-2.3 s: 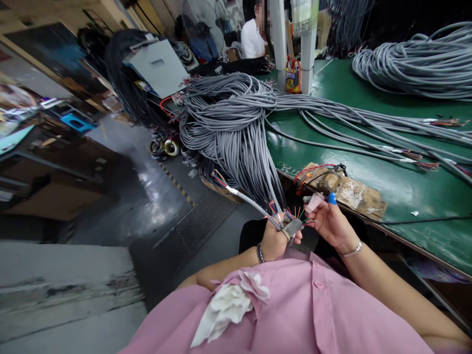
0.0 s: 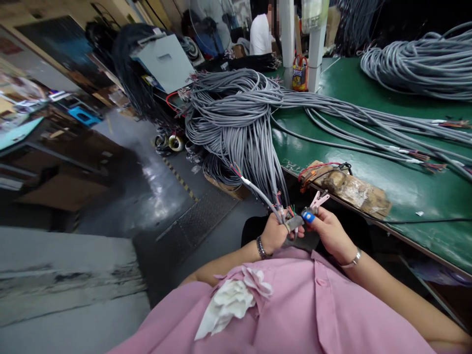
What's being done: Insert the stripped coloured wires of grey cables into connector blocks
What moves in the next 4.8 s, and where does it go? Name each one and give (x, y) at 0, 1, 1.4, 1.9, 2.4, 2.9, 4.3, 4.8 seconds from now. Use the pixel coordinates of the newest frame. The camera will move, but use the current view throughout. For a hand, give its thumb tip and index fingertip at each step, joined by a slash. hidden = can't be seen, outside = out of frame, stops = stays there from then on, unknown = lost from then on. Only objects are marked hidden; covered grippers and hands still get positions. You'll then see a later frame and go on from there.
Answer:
grey cable ends with coloured wires: (271, 206) (278, 201) (279, 201) (272, 203) (273, 205) (275, 204) (275, 203) (279, 201)
right hand: (305, 215)/(307, 218) (329, 194)/(314, 202) (330, 194)/(315, 198) (326, 196)/(317, 199) (326, 195)/(318, 196) (328, 196)/(318, 198) (327, 198)/(318, 207) (328, 193)/(316, 196)

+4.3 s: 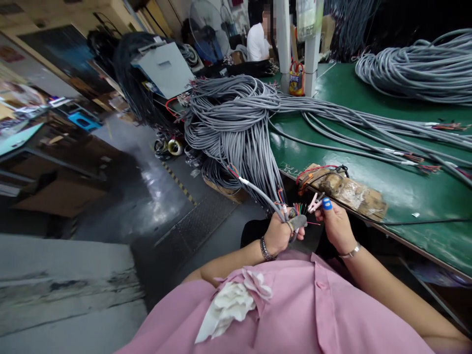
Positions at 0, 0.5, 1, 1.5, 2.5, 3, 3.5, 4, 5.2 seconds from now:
grey cable ends with coloured wires: (273, 206) (276, 204) (269, 210) (270, 207) (282, 213) (256, 215) (286, 212) (237, 242) (273, 231)
single grey cable with stripped wires: (295, 216) (297, 217) (292, 216) (295, 214) (292, 224) (276, 227) (298, 230) (312, 237) (412, 147)
left hand: (306, 216)/(301, 225) (308, 217)/(303, 224) (300, 216)/(295, 220) (305, 215)/(299, 217) (299, 230)/(296, 226) (286, 231)/(291, 228) (307, 242)/(303, 236) (274, 242)/(280, 232) (289, 225)/(296, 225)
right hand: (324, 201)/(316, 209) (325, 196)/(314, 198) (325, 199)/(314, 202) (323, 196)/(314, 198) (326, 222)/(322, 223) (293, 241)/(294, 238) (306, 245)/(302, 229) (327, 240)/(319, 230) (310, 238)/(307, 238)

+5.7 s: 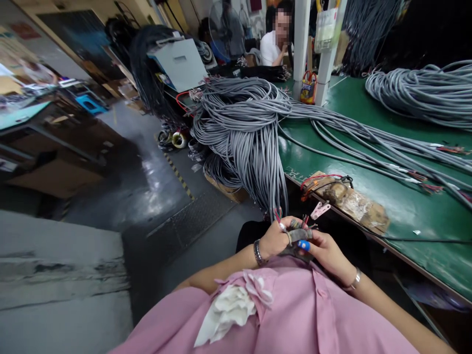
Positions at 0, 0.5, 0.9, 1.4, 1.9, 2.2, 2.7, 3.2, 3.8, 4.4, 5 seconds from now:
grey cable ends with coloured wires: (286, 232) (287, 235) (281, 227) (283, 231) (281, 229) (285, 234) (280, 229) (290, 239) (287, 218) stops
left hand: (306, 234)/(305, 230) (307, 237)/(300, 243) (299, 227)/(298, 235) (302, 233)/(297, 236) (298, 228)/(295, 233) (304, 236)/(297, 242) (299, 231)/(293, 238) (303, 250)/(300, 251) (305, 229)/(301, 229) (306, 235)/(302, 235) (308, 227)/(302, 231)
right hand: (303, 245)/(302, 245) (306, 232)/(306, 234) (305, 236)/(305, 239) (305, 231)/(305, 230) (304, 231)/(305, 233) (306, 233)/(307, 233) (307, 235)/(307, 236) (304, 236)/(307, 239) (330, 205)/(317, 209) (338, 204)/(316, 210) (325, 208)/(319, 215)

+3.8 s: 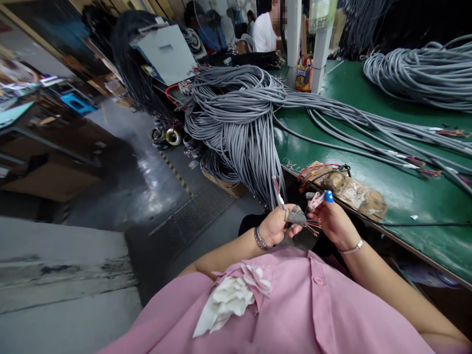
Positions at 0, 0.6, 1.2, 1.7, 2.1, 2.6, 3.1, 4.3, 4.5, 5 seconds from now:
grey cable ends with coloured wires: (285, 209) (285, 212) (285, 212) (287, 211) (284, 217) (293, 230) (288, 226) (283, 223) (282, 221) (281, 219)
left hand: (303, 219)/(299, 219) (304, 225)/(300, 225) (305, 217)/(300, 222) (307, 219)/(301, 222) (306, 220)/(299, 227) (311, 241)/(304, 247) (310, 229)/(305, 237) (303, 225)/(300, 235) (303, 223)/(301, 232) (300, 220)/(298, 229)
right hand: (327, 194)/(314, 199) (336, 193)/(314, 201) (323, 197)/(316, 205) (325, 193)/(314, 198) (332, 195)/(315, 204) (306, 227)/(306, 228) (308, 227)/(310, 228) (304, 222)/(305, 224) stops

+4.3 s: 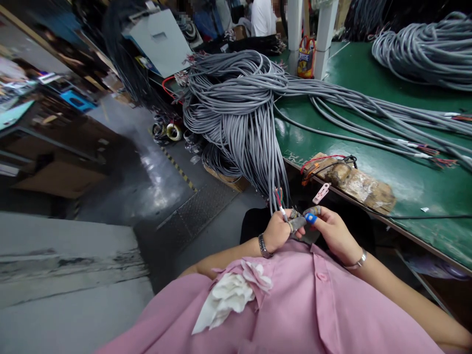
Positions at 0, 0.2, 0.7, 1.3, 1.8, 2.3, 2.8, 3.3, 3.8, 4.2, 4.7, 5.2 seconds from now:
grey cable ends with coloured wires: (286, 217) (285, 215) (283, 213) (290, 203) (293, 203) (290, 209) (293, 207) (286, 211) (289, 209) (287, 215) (291, 218) (292, 220)
left hand: (306, 219)/(304, 229) (307, 217)/(305, 226) (303, 214)/(301, 223) (314, 213)/(309, 218) (315, 215)/(310, 219) (313, 213)/(309, 220) (315, 212)/(310, 218) (309, 210)/(305, 217) (309, 205)/(307, 214) (309, 213)/(305, 223) (312, 223)/(308, 230) (313, 224)/(310, 232)
right hand: (308, 216)/(308, 217) (307, 213)/(309, 217) (307, 213)/(311, 218) (328, 193)/(320, 200) (333, 186)/(317, 191) (330, 189)/(319, 196) (330, 188)/(318, 194) (329, 190)/(319, 195) (334, 184)/(319, 190) (327, 198)/(315, 208) (314, 214)/(310, 215) (307, 216)/(308, 219)

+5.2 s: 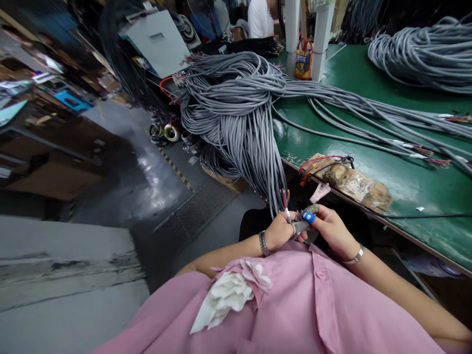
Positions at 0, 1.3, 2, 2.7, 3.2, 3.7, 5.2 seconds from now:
grey cable ends with coloured wires: (290, 220) (284, 215) (282, 215) (290, 205) (289, 205) (285, 210) (285, 208)
left hand: (311, 224)/(308, 232) (304, 218)/(303, 229) (302, 213)/(299, 220) (313, 210)/(308, 214) (313, 212)/(307, 217) (309, 210)/(305, 215) (305, 204)/(303, 210)
right hand: (305, 216)/(307, 219) (303, 211)/(305, 214) (309, 215)/(309, 217) (330, 186)/(316, 196) (337, 186)/(317, 196) (328, 191)/(318, 198) (328, 188)/(316, 193)

